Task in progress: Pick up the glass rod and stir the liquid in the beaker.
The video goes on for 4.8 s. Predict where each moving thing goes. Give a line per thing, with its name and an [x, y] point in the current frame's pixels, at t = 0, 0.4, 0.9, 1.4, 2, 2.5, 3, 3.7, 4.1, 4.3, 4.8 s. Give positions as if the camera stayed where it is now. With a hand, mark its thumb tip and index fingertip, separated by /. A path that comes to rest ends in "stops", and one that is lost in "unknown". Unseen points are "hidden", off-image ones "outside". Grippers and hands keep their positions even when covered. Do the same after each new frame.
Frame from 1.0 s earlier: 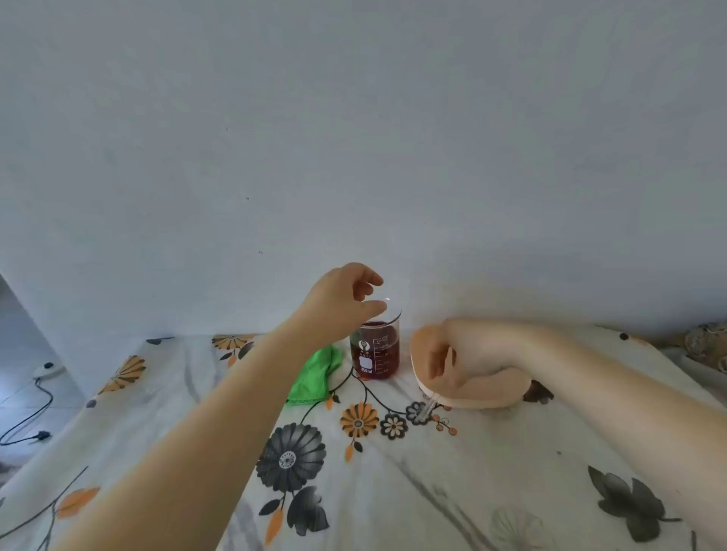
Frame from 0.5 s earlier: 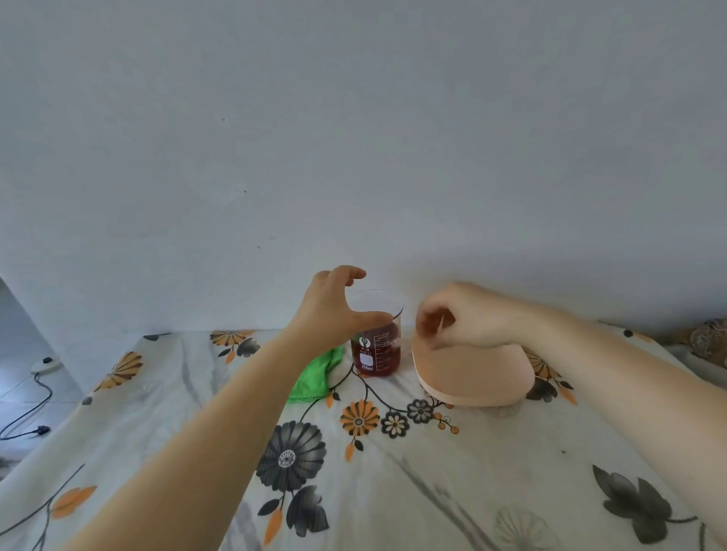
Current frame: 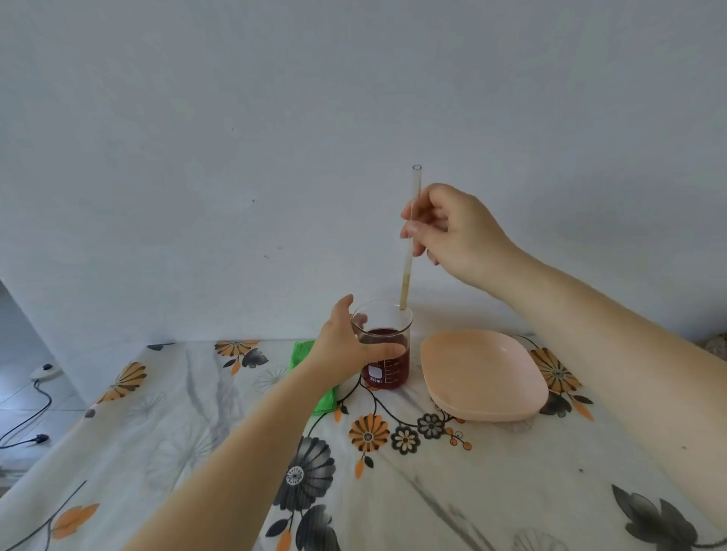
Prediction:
glass stirring rod: [410, 237] [395, 297] [377, 312] [385, 313] [404, 273] [368, 315] [391, 315] [392, 268] [370, 314] [374, 314] [385, 312]
left hand: [401, 347]/[353, 295] [400, 368]/[374, 322] [398, 375]/[378, 338] stops
right hand: [413, 222]/[407, 218] [390, 267]/[389, 270] [376, 284]/[379, 285] [382, 282]/[382, 287] [405, 248]/[402, 249] [369, 288]/[366, 286] [385, 286]/[381, 292] [392, 239]/[387, 240] [367, 287]/[365, 287] [374, 284]/[370, 280] [383, 283]/[380, 285]

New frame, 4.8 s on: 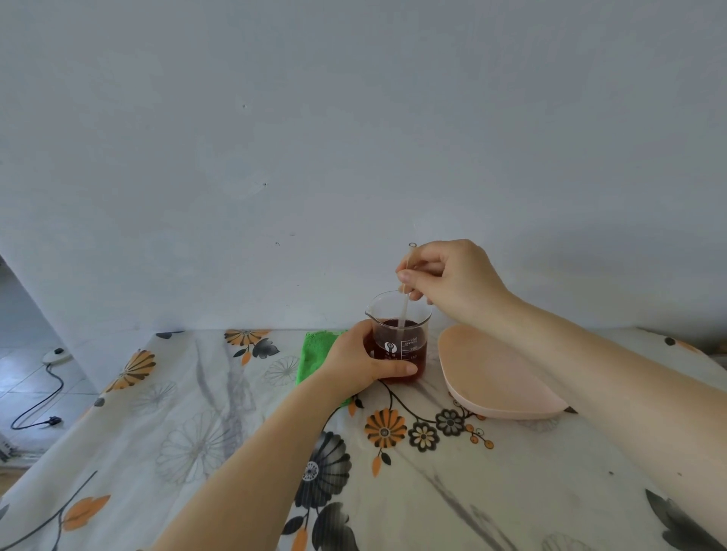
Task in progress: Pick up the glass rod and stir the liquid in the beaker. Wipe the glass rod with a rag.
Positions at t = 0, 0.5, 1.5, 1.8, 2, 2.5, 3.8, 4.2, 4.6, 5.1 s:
glass stirring rod: [404, 303] [420, 255] [417, 300] [400, 289] [411, 265] [415, 266] [409, 251] [422, 252] [424, 245] [419, 258]
green rag: [318, 360] [318, 360] [318, 360] [318, 360] [318, 360] [333, 368] [382, 321] [386, 318] [332, 341] [342, 356]
left hand: [417, 368]/[395, 329] [417, 369]/[395, 329] [416, 369]/[397, 331] [416, 371]/[386, 318] [392, 362]/[359, 299] [324, 365]/[301, 367] [378, 282]/[401, 299] [374, 271]/[385, 306] [326, 346]/[329, 333] [337, 360]/[358, 334]
right hand: [403, 272]/[399, 274] [430, 220]/[423, 222] [412, 271]/[408, 276] [406, 256]/[400, 257] [422, 229]/[415, 231] [423, 229]/[415, 225] [425, 214]/[416, 219] [444, 216]/[431, 221] [457, 203]/[446, 208] [448, 217]/[437, 222]

